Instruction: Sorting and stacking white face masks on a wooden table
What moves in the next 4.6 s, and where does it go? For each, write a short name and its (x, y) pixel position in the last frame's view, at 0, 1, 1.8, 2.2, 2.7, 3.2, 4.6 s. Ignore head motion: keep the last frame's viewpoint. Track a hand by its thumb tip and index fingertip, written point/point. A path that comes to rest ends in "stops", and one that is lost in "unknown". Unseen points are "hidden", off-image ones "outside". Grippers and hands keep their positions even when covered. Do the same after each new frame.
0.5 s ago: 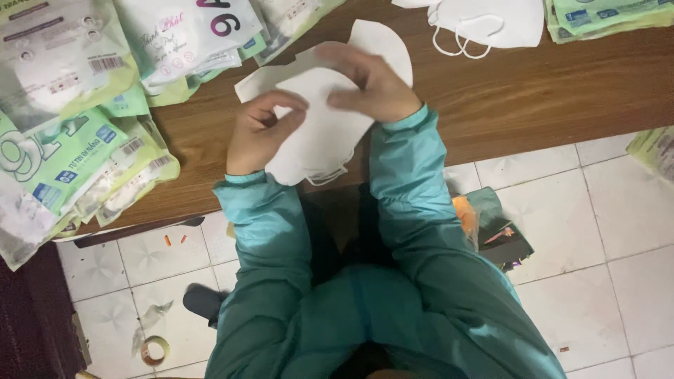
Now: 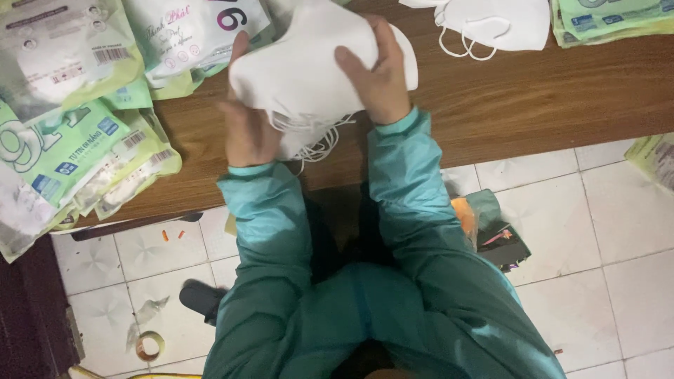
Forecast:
stack of white face masks: (319, 68) (295, 86) stops
left hand: (218, 104)/(245, 36) (259, 74)/(270, 58) (258, 76)/(272, 61) (256, 75)/(280, 59) (258, 76)/(277, 59) (257, 78)/(274, 63) (257, 77)/(278, 59)
right hand: (338, 48)/(352, 24) (332, 63)/(326, 29) (328, 72)/(324, 26) (325, 85)/(318, 64) (323, 76)/(315, 60) (322, 88)/(317, 48) (325, 86)/(314, 59)

